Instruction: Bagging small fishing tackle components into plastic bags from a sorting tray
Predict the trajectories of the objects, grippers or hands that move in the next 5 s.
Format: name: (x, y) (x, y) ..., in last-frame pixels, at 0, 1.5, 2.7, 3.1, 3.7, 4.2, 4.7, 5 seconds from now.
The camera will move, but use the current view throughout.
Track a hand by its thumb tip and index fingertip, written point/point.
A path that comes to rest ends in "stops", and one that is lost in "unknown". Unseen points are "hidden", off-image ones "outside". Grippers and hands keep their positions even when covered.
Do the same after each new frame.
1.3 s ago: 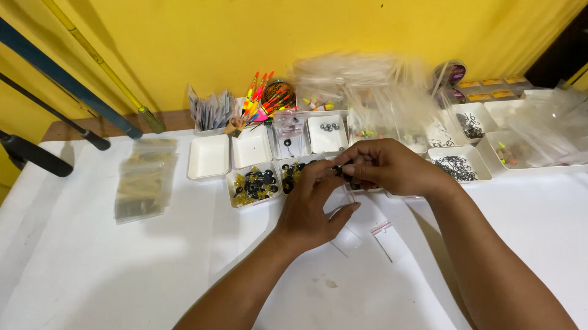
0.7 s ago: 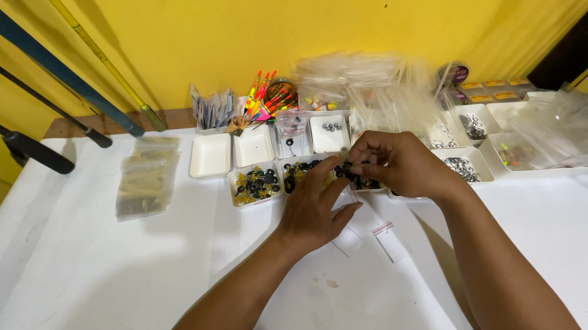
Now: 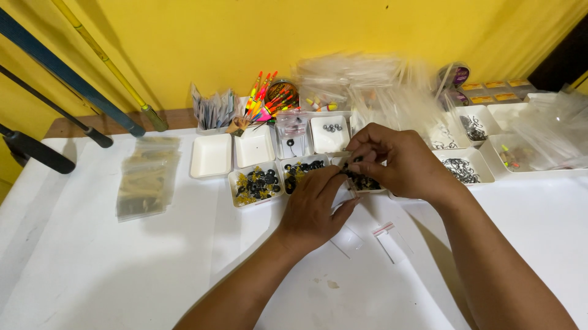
small clear zip bag: (343, 194) (322, 177) (324, 186) (327, 178) (329, 178) (322, 176) (326, 179) (328, 180)
small black tackle piece: (345, 167) hidden hidden (368, 160) (352, 163) (325, 174) hidden hidden
left hand: (354, 198)/(345, 178) (339, 179)/(325, 159) (337, 179)/(333, 161) (340, 178)/(329, 159) (341, 180)/(330, 160) (335, 176)/(323, 156) (335, 182)/(329, 162) (334, 182)/(333, 165)
right hand: (358, 169)/(354, 151) (363, 192)/(342, 174) (359, 195)/(340, 185) (365, 171)/(352, 140) (352, 171)/(345, 145) (345, 165)/(335, 160) (340, 178)/(338, 165) (343, 178)/(334, 157)

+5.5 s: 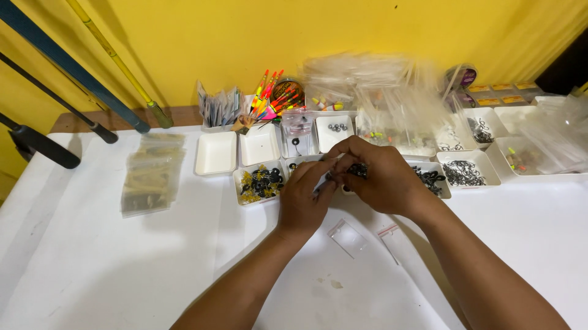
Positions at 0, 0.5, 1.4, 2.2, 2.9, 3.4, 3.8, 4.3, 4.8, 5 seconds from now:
small clear zip bag: (324, 182) (331, 177) (298, 129) stops
small clear zip bag: (348, 238) (348, 238) (348, 238) (348, 238) (348, 238) (350, 239) (351, 239) (365, 211) (349, 183) (337, 166)
left hand: (330, 179)/(333, 161) (340, 178)/(337, 158) (282, 184)/(286, 185) (331, 183)/(320, 183) (360, 273)/(363, 227) (344, 265)/(340, 228) (340, 259)/(344, 227) (356, 217)/(352, 209) (356, 185)/(341, 174) (355, 183)/(331, 152)
right hand: (343, 181)/(330, 159) (347, 183)/(344, 170) (311, 135)/(311, 134) (329, 142)/(326, 129) (391, 173)/(387, 158) (384, 186)/(371, 165) (380, 193)/(364, 170) (373, 208)/(363, 202) (369, 181)/(364, 180) (356, 164)/(355, 160)

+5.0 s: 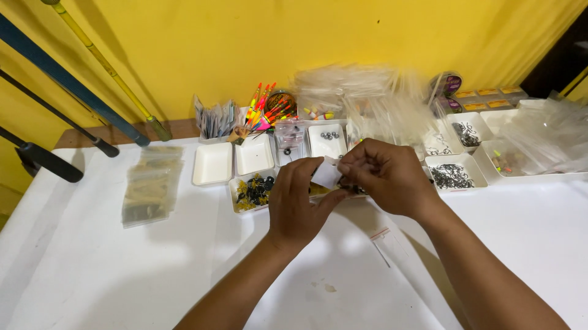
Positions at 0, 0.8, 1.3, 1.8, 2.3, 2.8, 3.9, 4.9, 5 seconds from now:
small clear zip bag: (327, 173) (321, 178) (328, 179) (334, 182) (336, 188) (334, 180) (319, 183) (326, 179) (325, 179)
left hand: (345, 189)/(321, 160) (330, 176)/(321, 153) (335, 185)/(331, 157) (338, 190)/(339, 177) (335, 187)/(339, 189) (346, 194)/(330, 169) (327, 182)/(323, 168) (326, 186)/(324, 149) (325, 186)/(324, 150)
right hand: (345, 171)/(344, 167) (332, 180)/(330, 170) (341, 181)/(338, 182) (346, 184)/(348, 184) (350, 193)/(349, 191) (343, 187)/(344, 187) (336, 187)/(333, 174) (330, 182)/(337, 186) (330, 181)/(335, 184)

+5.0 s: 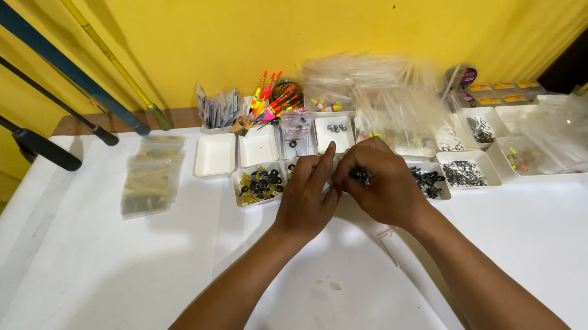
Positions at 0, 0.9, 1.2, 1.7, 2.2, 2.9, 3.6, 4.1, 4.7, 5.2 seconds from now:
small black tackle piece: hidden hidden hidden hidden hidden (365, 161) hidden hidden (378, 164) (370, 159)
left hand: (332, 181)/(332, 144) (337, 173)/(336, 149) (340, 174)/(335, 152) (342, 179)/(335, 157) (343, 181)/(337, 157) (342, 179)/(333, 156) (342, 179)/(332, 156) (342, 180)/(333, 156) (345, 180)/(335, 162) (342, 182)/(334, 157)
right hand: (338, 176)/(343, 180) (340, 176)/(348, 156) (361, 160)/(361, 143) (388, 166)/(381, 163) (380, 178)/(381, 171) (377, 164)/(381, 158) (384, 173)/(379, 165) (385, 171)/(384, 169) (382, 156)/(384, 160) (380, 152)/(381, 153)

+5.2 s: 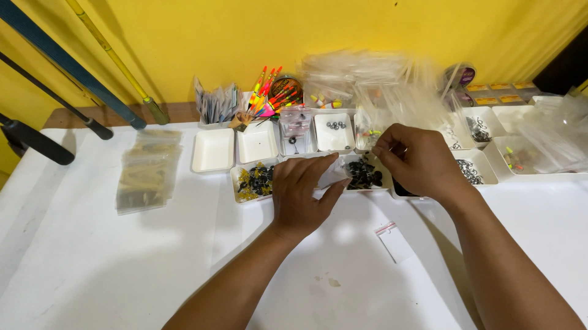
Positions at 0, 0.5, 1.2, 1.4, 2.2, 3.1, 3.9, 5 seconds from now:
small clear zip bag: (334, 173) (330, 172) (329, 170) (329, 170) (329, 172) (326, 173) (332, 169) (292, 129)
small black tackle piece: (371, 157) (368, 151) (353, 153) (352, 155) (326, 173) (319, 177) hidden hidden
left hand: (343, 179)/(336, 154) (340, 177)/(332, 154) (339, 176)/(327, 155) (340, 175)/(327, 156) (341, 178)/(330, 156) (335, 178)/(328, 156) (335, 173)/(336, 156) (351, 199)/(327, 215)
right hand: (381, 150)/(382, 151) (377, 150)/(379, 150) (366, 155)/(370, 155) (366, 157)/(368, 157) (345, 169)/(344, 167) (343, 178)/(343, 173) (348, 171)/(350, 144) (299, 141)/(298, 138)

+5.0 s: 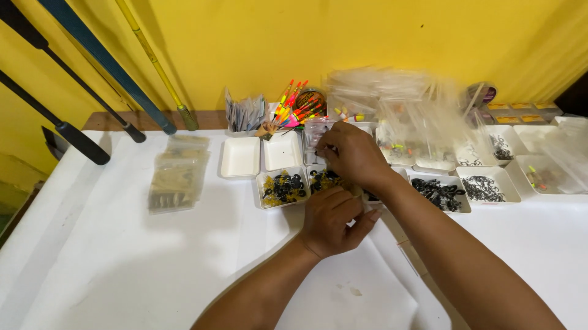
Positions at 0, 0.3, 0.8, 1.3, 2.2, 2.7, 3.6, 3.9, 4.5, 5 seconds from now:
small clear zip bag: (413, 257) (413, 257) (413, 257) (413, 257) (409, 246) (377, 192) (371, 187) (372, 189) (371, 191) (373, 197)
left hand: (378, 210)/(353, 224) (370, 204)/(348, 221) (417, 256)/(404, 239) (414, 260)/(414, 238) (397, 252)/(390, 234) (393, 214)/(375, 178) (373, 195)/(373, 169) (376, 197)/(373, 173) (372, 195)/(374, 174) (376, 194)/(381, 182)
right hand: (323, 152)/(322, 149) (330, 155)/(324, 142) (396, 166)/(393, 153) (407, 172)/(401, 159) (418, 257)/(414, 236) (390, 197)/(395, 192) (378, 202)/(385, 179) (387, 191)/(389, 182) (382, 196)/(385, 183) (380, 195)/(383, 192)

